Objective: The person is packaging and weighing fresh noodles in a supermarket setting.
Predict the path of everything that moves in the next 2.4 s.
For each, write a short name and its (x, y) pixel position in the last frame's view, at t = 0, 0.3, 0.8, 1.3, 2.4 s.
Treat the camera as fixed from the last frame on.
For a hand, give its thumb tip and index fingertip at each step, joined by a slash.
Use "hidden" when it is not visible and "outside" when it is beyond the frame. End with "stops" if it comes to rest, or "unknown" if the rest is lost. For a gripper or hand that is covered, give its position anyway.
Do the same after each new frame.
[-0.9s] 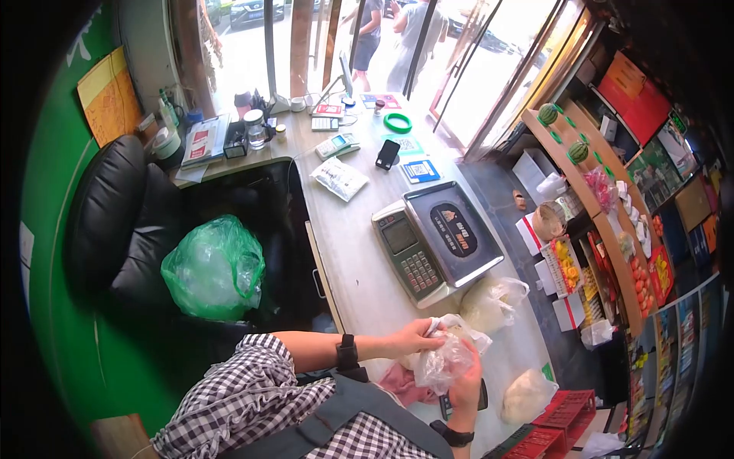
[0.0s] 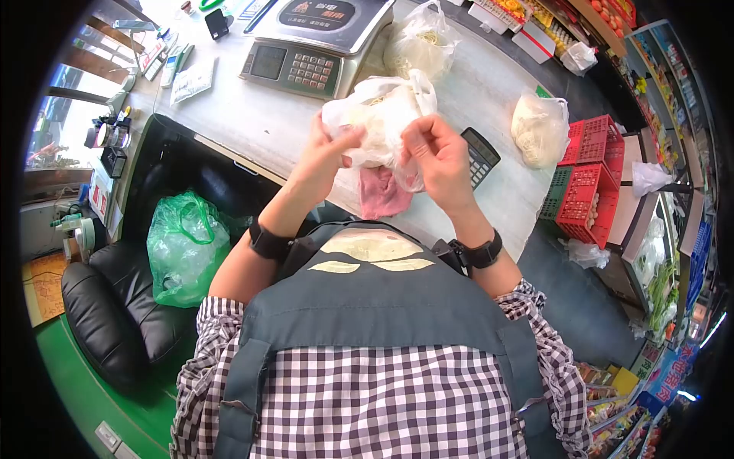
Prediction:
thin clear plastic bag: (388, 132) (395, 134) (513, 125) (461, 112) (461, 112)
open white plastic bag of noodles: (378, 98) (378, 98) (378, 98) (369, 120) (365, 120)
left hand: (356, 132)/(349, 112) (322, 127)/(327, 121) (388, 109)/(377, 89) (393, 100)/(391, 101) (318, 153)/(313, 141)
right hand: (410, 131)/(408, 137) (453, 133)/(456, 138) (551, 132)/(548, 134) (424, 110)/(426, 92) (389, 110)/(385, 97)

